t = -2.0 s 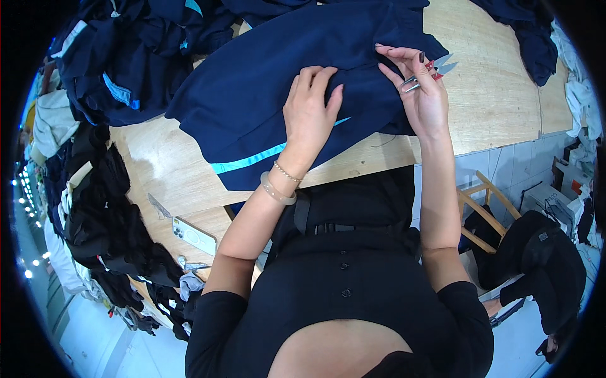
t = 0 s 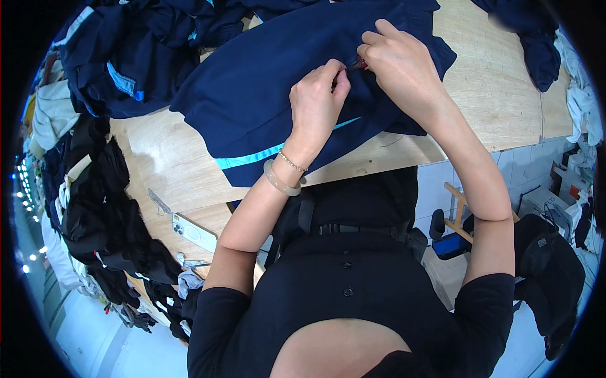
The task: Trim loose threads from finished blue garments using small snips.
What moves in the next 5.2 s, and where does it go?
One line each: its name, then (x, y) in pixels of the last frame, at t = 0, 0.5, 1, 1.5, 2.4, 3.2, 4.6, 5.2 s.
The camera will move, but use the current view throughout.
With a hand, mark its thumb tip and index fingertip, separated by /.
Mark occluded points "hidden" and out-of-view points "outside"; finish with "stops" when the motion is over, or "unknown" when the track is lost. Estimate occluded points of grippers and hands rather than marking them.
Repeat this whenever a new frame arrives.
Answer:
navy shorts with light blue stripes: (303, 85) (305, 91) (293, 94) (291, 92) (345, 72) (341, 71) (302, 72) (287, 57)
red-handled thread snips: (361, 62) (397, 63) (420, 53) (292, 95) (502, 47) (516, 64) outside (461, 50)
right hand: (374, 54)/(372, 54) (393, 69)/(395, 60) (410, 56)/(412, 55) (269, 117)/(255, 91) (478, 36)/(471, 29) (486, 55)/(484, 46) (331, 3)/outside (412, 20)/(411, 16)

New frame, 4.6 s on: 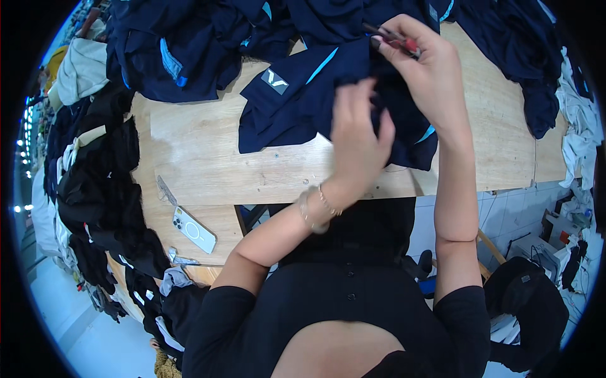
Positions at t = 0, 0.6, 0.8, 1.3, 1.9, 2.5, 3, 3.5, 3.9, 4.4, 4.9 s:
navy shorts with light blue stripes: (341, 99) (340, 85) (359, 94) (349, 101) (352, 99) stops
red-handled thread snips: (400, 41) (468, 100) (403, 131) (413, 157) (434, 126) (392, 141) (391, 139) (391, 137) (391, 137) (384, 132) (393, 139)
left hand: (397, 127)/(388, 98) (186, 71)/(194, 37) (273, 121)/(280, 96) (321, 101)/(335, 106) (329, 98)/(350, 112) (331, 95)/(357, 109) (329, 95)/(357, 106) (329, 95)/(355, 108) (332, 94)/(357, 107) (332, 91)/(353, 109) (328, 90)/(347, 113)
right hand: (377, 48)/(383, 42) (435, 74)/(435, 70) (385, 106)/(390, 105) (389, 132)/(391, 127) (440, 126)/(409, 124) (394, 150)/(375, 157) (393, 151)/(374, 155) (393, 149)/(375, 153) (390, 146)/(375, 144) (385, 147)/(376, 138) (395, 145)/(378, 151)

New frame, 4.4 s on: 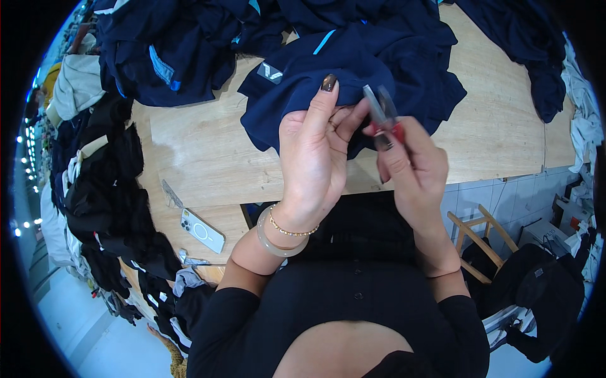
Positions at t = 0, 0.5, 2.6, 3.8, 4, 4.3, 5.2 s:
right hand: (387, 138)/(378, 129) (398, 137)/(380, 143) unknown

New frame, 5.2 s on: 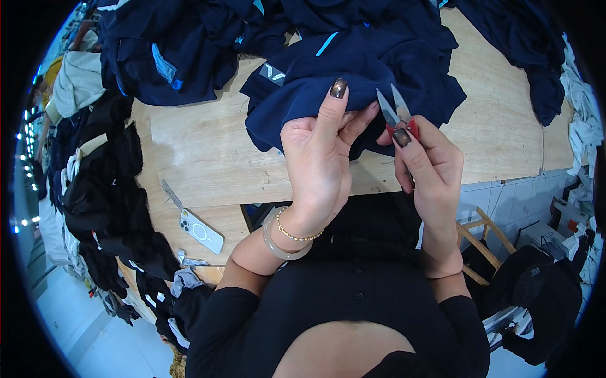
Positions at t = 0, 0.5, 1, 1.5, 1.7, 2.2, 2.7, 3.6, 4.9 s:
navy shorts with light blue stripes: (355, 85) (353, 86) (355, 87) (355, 86) (357, 85) (360, 83) (359, 81) (358, 82) (345, 92)
red-handled thread snips: (401, 125) (448, 113) (417, 108) (445, 100) (441, 102) (407, 126) (412, 123) (421, 118) (460, 83)
left hand: (335, 88)/(356, 111) (336, 84)/(358, 107) (337, 86)/(359, 110) (336, 91)/(357, 100) (335, 91)/(360, 101) (322, 95)/(353, 99) (321, 91)/(350, 94) (318, 91)/(344, 90) (205, 97)/(219, 85)
right hand: (404, 135)/(387, 141) (428, 124)/(447, 103) (403, 119)/(425, 97) (435, 113)/(443, 90) (431, 113)/(446, 87) (382, 134)/(417, 120) unknown

